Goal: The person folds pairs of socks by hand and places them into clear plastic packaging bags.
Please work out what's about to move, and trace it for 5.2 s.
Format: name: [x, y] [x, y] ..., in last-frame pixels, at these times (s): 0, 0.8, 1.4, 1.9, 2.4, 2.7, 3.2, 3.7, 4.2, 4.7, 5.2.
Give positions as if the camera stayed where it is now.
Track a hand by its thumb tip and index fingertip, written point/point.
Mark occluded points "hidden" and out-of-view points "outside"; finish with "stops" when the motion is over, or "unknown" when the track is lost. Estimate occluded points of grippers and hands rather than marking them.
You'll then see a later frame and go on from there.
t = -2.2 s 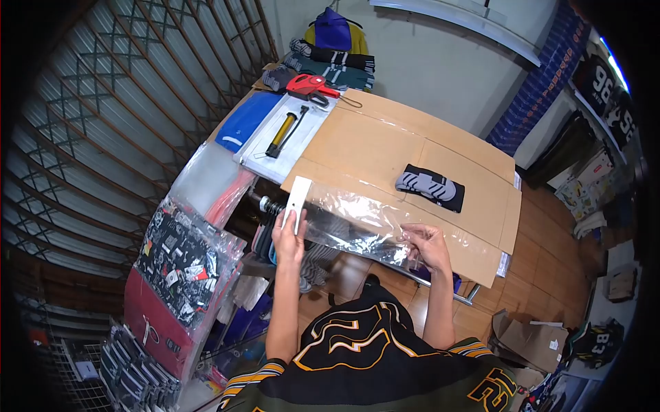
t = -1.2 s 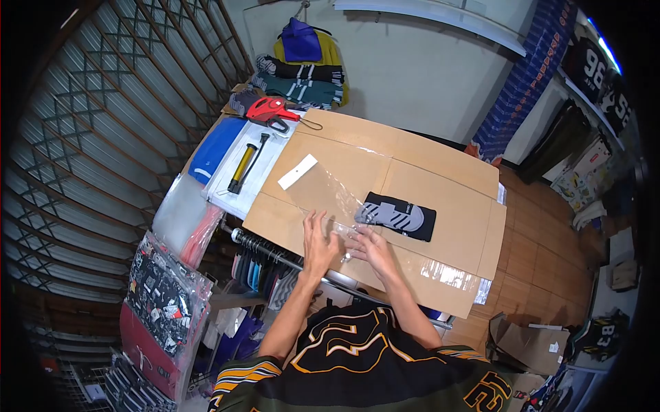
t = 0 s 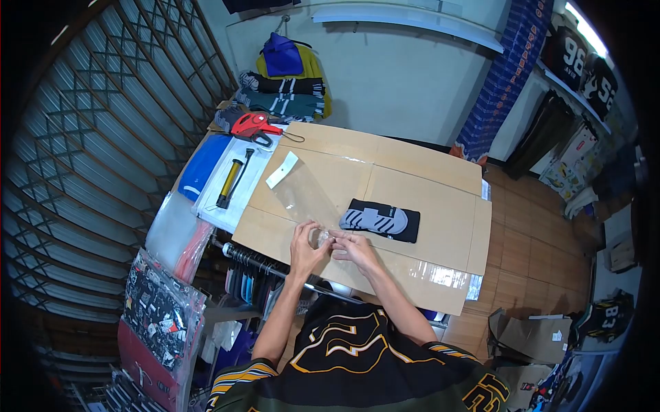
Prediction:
clear plastic bag with white header: [307, 198] [304, 205] [306, 195] [304, 195] [299, 195] [298, 193] [294, 195] [304, 182] [296, 181] [288, 180] [295, 174]
folded black and grey socks: [381, 220] [381, 220] [385, 215] [355, 248] [358, 239] [354, 240] [340, 233] [333, 227] [318, 211] [313, 204] [316, 203]
left hand: [330, 240]/[318, 226] [312, 240]/[308, 224] [317, 227]/[309, 214] [317, 227]/[312, 217] [314, 227]/[312, 226] [314, 227]/[312, 223] [313, 230]/[301, 218] [314, 231]/[297, 209] [309, 227]/[293, 203] [306, 227]/[288, 202] [306, 227]/[287, 200]
right hand: [339, 238]/[330, 231] [343, 244]/[349, 226] [377, 227]/[393, 201] [352, 263]/[350, 233] [349, 252]/[355, 225] [344, 251]/[350, 224] [333, 246]/[348, 220] [337, 255]/[345, 235] [320, 236]/[326, 217] [317, 235]/[316, 214] [314, 244]/[317, 223]

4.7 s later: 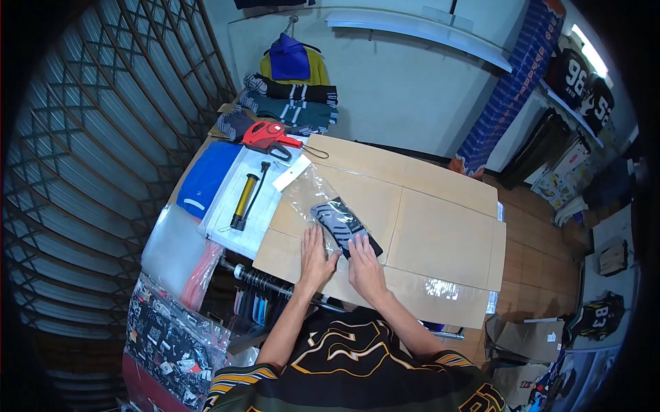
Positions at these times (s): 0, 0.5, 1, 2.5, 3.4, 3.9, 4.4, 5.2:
clear plastic bag with white header: [318, 202] [325, 196] [327, 199] [329, 203] [337, 202] [337, 204] [337, 205] [372, 253]
folded black and grey socks: [345, 229] [347, 227] [334, 212] [330, 205] [339, 207] [338, 210] [338, 211] [372, 251]
left hand: [338, 253]/[317, 226] [338, 253]/[317, 224] [335, 254]/[317, 226] [327, 245]/[311, 229] [331, 242]/[329, 245] [321, 239]/[322, 241] [332, 248]/[329, 237] [349, 221]/[345, 213]
right hand: [353, 262]/[353, 241] [349, 272]/[352, 250] [344, 256]/[342, 231] [363, 233]/[370, 227] [365, 233]/[367, 235] [363, 230]/[368, 239] [359, 236]/[368, 229] [368, 217]/[383, 197]

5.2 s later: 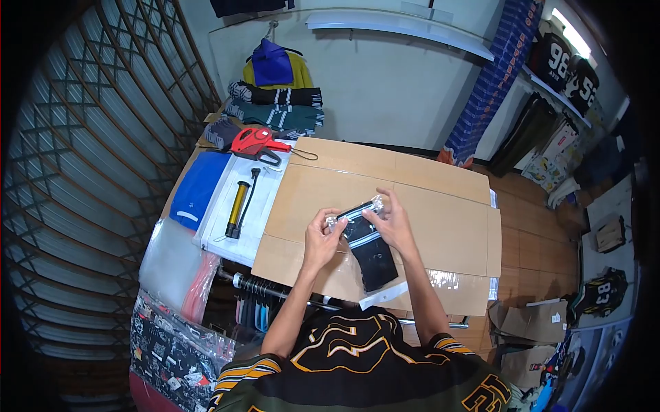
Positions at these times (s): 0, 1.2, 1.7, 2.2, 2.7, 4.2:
clear plastic bag with white header: [369, 250] [364, 255] [364, 254] [363, 255] [362, 257] outside
folded black and grey socks: [369, 248] [361, 250] [361, 248] [360, 249] [357, 252] outside
left hand: [344, 220]/[339, 212] [314, 227]/[313, 225] [314, 227]/[313, 225] [324, 227]/[321, 218] [331, 234]/[324, 229] outside
right hand: [363, 214]/[376, 194] [338, 247]/[341, 224] [338, 247]/[341, 224] [338, 247]/[341, 225] [338, 255]/[346, 224] outside

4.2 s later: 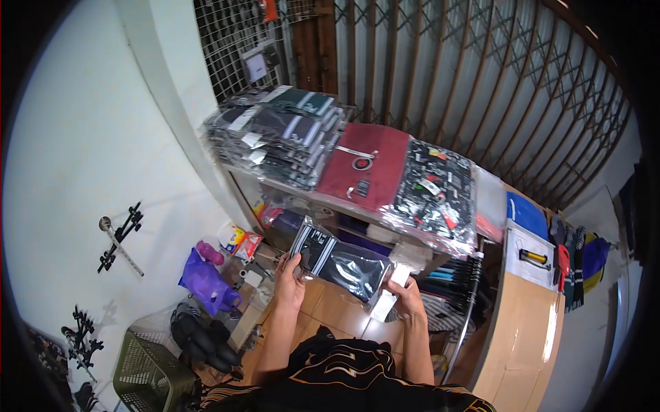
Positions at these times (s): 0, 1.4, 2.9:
clear plastic bag with white header: [349, 268] [237, 111] [240, 117]
folded black and grey socks: [340, 264] [232, 108] [235, 114]
left hand: [296, 255]/[294, 250] [202, 117]/[205, 114] [208, 113]/[205, 116]
right hand: [386, 283]/[386, 276] [239, 123]/[247, 112] [234, 132]/[247, 113]

